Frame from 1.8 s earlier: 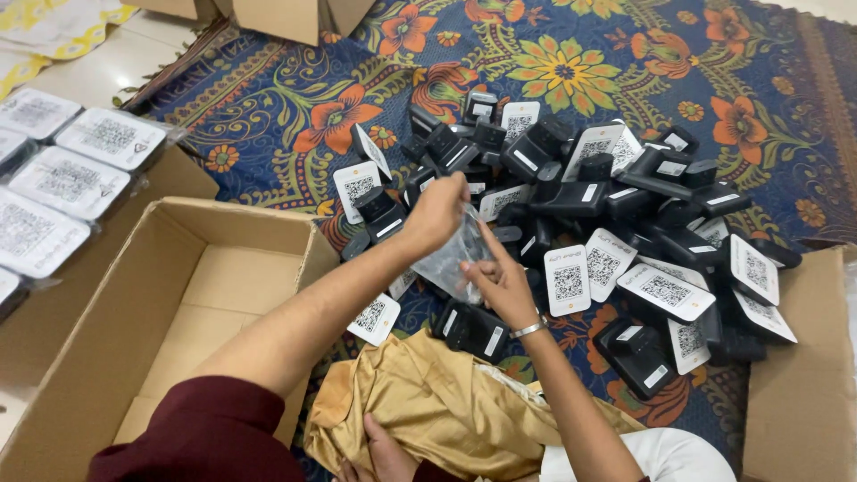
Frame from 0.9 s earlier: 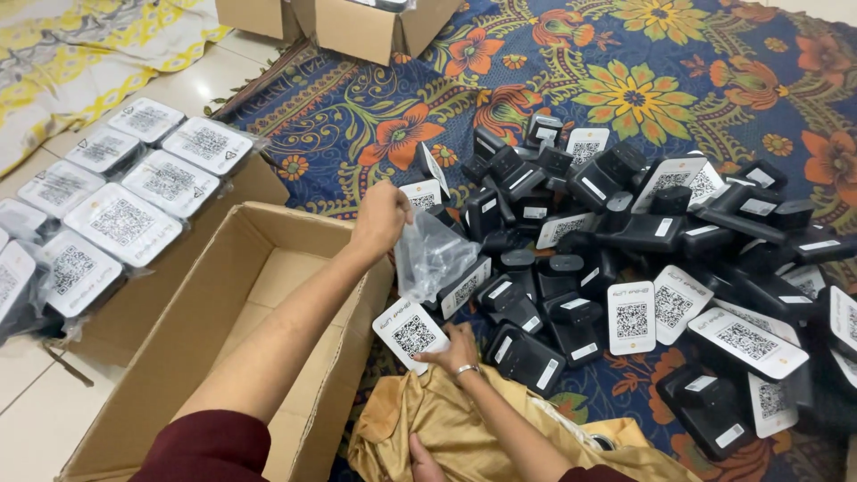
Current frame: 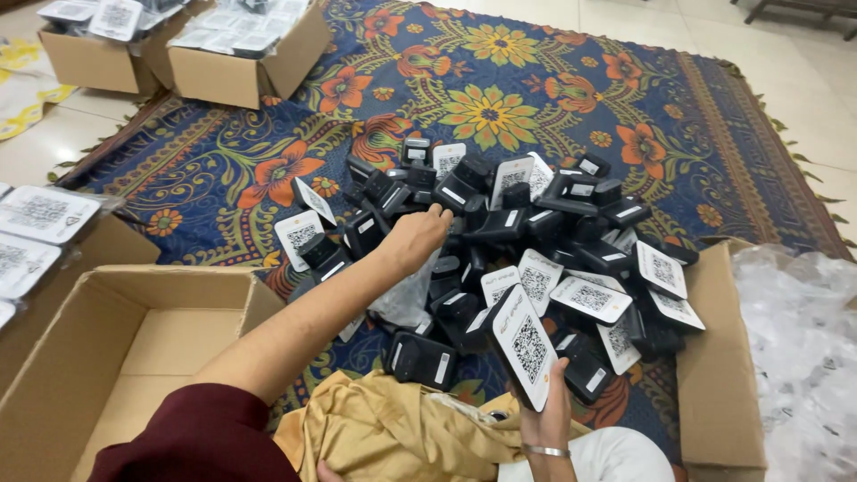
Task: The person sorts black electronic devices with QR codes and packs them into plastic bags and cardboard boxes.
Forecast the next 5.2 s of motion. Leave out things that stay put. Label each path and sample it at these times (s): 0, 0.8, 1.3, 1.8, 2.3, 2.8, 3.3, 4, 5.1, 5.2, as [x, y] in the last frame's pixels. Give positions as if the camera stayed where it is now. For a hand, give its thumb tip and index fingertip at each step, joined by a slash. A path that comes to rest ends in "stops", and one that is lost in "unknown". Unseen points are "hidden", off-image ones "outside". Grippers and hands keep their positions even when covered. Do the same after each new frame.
black device with white QR code face: [522, 347] [498, 293] [494, 295] [493, 276] [458, 269] [458, 267] [429, 317] [423, 316] [328, 365] [322, 387]
clear plastic bag: [406, 292] [442, 307] [451, 267] [442, 234] [423, 238] [446, 273] [431, 314] [425, 307] [333, 335] [326, 352]
left hand: [439, 233]/[440, 224] [489, 240]/[485, 248] [481, 222]/[479, 231] [471, 246]/[464, 236] [482, 300]/[500, 282] [498, 342]/[509, 327] [465, 263]/[463, 257] [418, 271]/[418, 261] [298, 316]/[278, 298] [286, 334]/[279, 310]
right hand: [566, 361]/[536, 345] [557, 288]/[530, 274] [544, 283]/[522, 269] [531, 287]/[517, 282] [492, 296]/[484, 295] [488, 288]/[485, 274] [443, 281]/[443, 277] [419, 284]/[423, 271] [370, 328]/[380, 309] [359, 344]/[368, 324]

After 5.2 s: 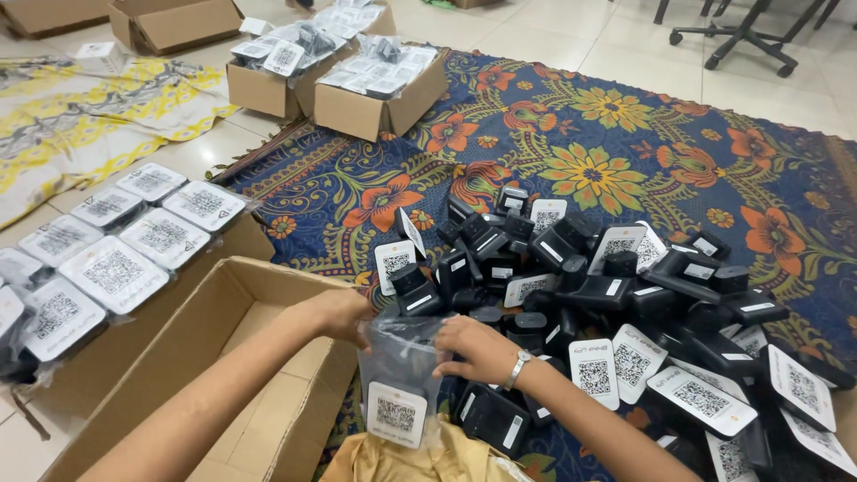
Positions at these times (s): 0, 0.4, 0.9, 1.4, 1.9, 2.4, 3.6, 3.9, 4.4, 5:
black device with white QR code face: [396, 414] [401, 412] [398, 409] [395, 408] [397, 405] [400, 300] [260, 320] [265, 317] stops
clear plastic bag: [399, 379] [402, 377] [401, 388] [398, 397] [398, 398] [400, 308] [253, 321] [259, 318] [266, 312] [266, 312]
left hand: [364, 351]/[362, 326] [368, 338]/[374, 327] [398, 336]/[393, 328] [412, 337]/[392, 329] [408, 392]/[401, 366] [372, 310]/[381, 313] [281, 340]/[269, 338] [283, 341]/[265, 351] [394, 279]/[389, 278] outside/[826, 466]
right hand: [435, 379]/[447, 361] [434, 360]/[446, 346] [418, 369]/[405, 359] [406, 362]/[404, 359] [420, 355]/[418, 348] [418, 322]/[439, 316] [291, 344]/[293, 333] [288, 324]/[288, 323] [361, 366]/[368, 325] outside

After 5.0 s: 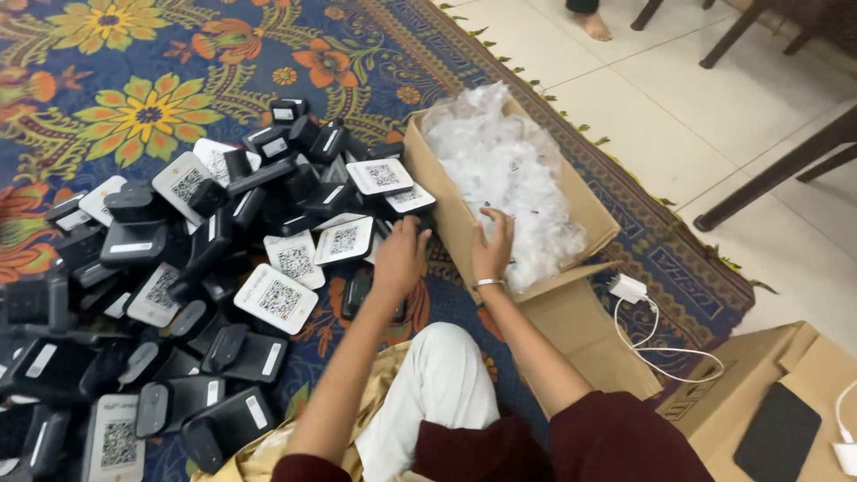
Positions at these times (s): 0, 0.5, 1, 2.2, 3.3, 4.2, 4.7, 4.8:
black device with white QR code face: [230, 427] [230, 427] [230, 427] [230, 427] [230, 427] [253, 420] [266, 417] [267, 399]
clear plastic bag: hidden hidden [336, 326] [335, 322] [331, 314] [140, 406] [172, 391] [179, 374]
left hand: [427, 231]/[414, 225] [421, 269]/[412, 258] [259, 297]/[277, 285] [260, 323]/[213, 302] [371, 342]/[333, 310] [121, 407]/[114, 382] [139, 420]/[115, 362] [151, 415]/[126, 355]
right hand: [478, 223]/[486, 210] [512, 243]/[514, 237] [370, 316]/[360, 303] [377, 314]/[354, 287] [419, 290]/[368, 270] [287, 363]/[289, 373] [286, 400]/[296, 404] [294, 390]/[299, 385]

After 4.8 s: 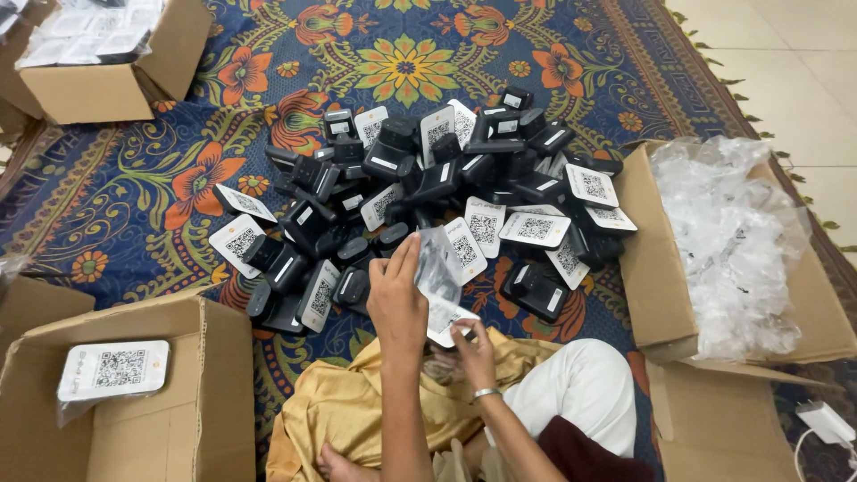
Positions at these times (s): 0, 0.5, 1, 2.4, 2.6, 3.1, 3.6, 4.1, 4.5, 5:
black device with white QR code face: [449, 323] [657, 300] [666, 336] [615, 307] [539, 303] [497, 289] [485, 311] [482, 322] [478, 318] [483, 312]
clear plastic bag: [435, 268] [515, 286] [590, 347] [592, 309] [528, 297] [511, 296] [492, 297] [477, 308] [474, 301] [484, 287]
left hand: [405, 286]/[413, 237] [475, 282]/[497, 238] [573, 304]/[611, 265] [644, 376]/[700, 347] [577, 331]/[608, 290] [451, 279]/[449, 270] [449, 303]/[470, 308] [472, 310]/[458, 291] [459, 274]/[471, 269] [438, 263]/[428, 232]
right hand: [453, 329]/[455, 327] [667, 324]/[644, 303] [669, 338]/[646, 320] [591, 333]/[603, 313] [538, 303]/[546, 295] [529, 292]/[522, 285] [498, 291]/[499, 270] [477, 304]/[478, 292] [514, 305]/[503, 295] [534, 269]/[546, 257]

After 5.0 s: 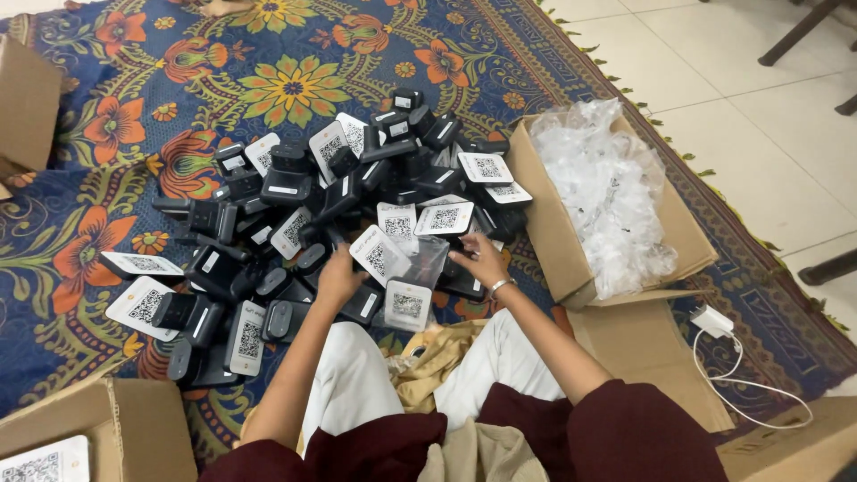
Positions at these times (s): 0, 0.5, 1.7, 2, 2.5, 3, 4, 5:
black device with white QR code face: [407, 305] [410, 314] [417, 300] [385, 263] [129, 416] outside outside outside
clear plastic bag: [412, 281] [410, 300] [419, 306] [385, 257] [120, 421] outside outside outside
left hand: [364, 270]/[347, 244] [395, 263]/[389, 252] [412, 284]/[396, 283] [365, 278]/[361, 274] [158, 440]/[131, 417] outside [255, 293]/[247, 288] [514, 252]/[510, 244]
right hand: [452, 253]/[461, 240] [426, 282]/[419, 274] [453, 279]/[460, 282] [389, 289]/[386, 272] [189, 406]/[162, 367] outside [289, 334]/[274, 303] [591, 220]/[593, 211]

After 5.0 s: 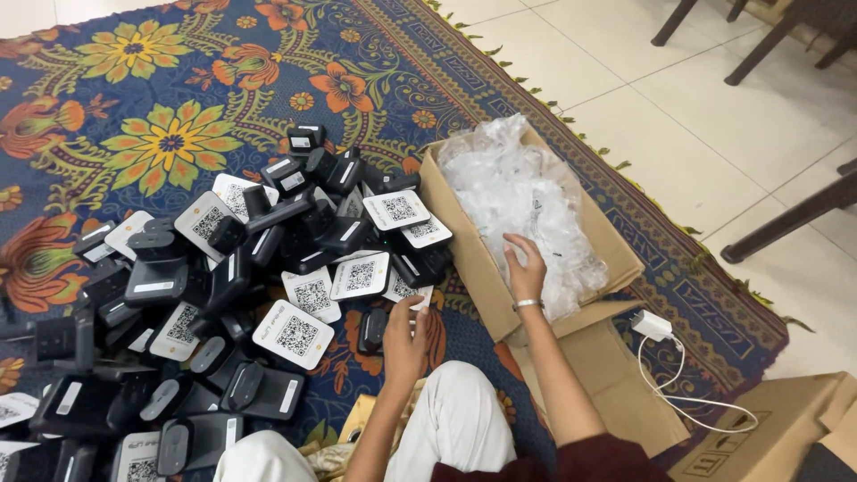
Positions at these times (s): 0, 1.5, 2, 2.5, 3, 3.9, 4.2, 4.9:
clear plastic bag: hidden [376, 414] [375, 378] [334, 420] [341, 416] [378, 384] [376, 389] [357, 410]
left hand: [425, 310]/[421, 298] [306, 377]/[306, 376] [299, 376]/[307, 371] [226, 405]/[240, 387] [241, 396]/[247, 383] [271, 367]/[284, 359] [268, 361]/[279, 358] [376, 394]/[368, 387]
right hand: [505, 247]/[506, 237] [429, 380]/[426, 386] [450, 370]/[453, 374] [409, 411]/[405, 378] [432, 389]/[419, 398] [454, 387]/[434, 367] [451, 373]/[433, 344] [418, 395]/[384, 359]

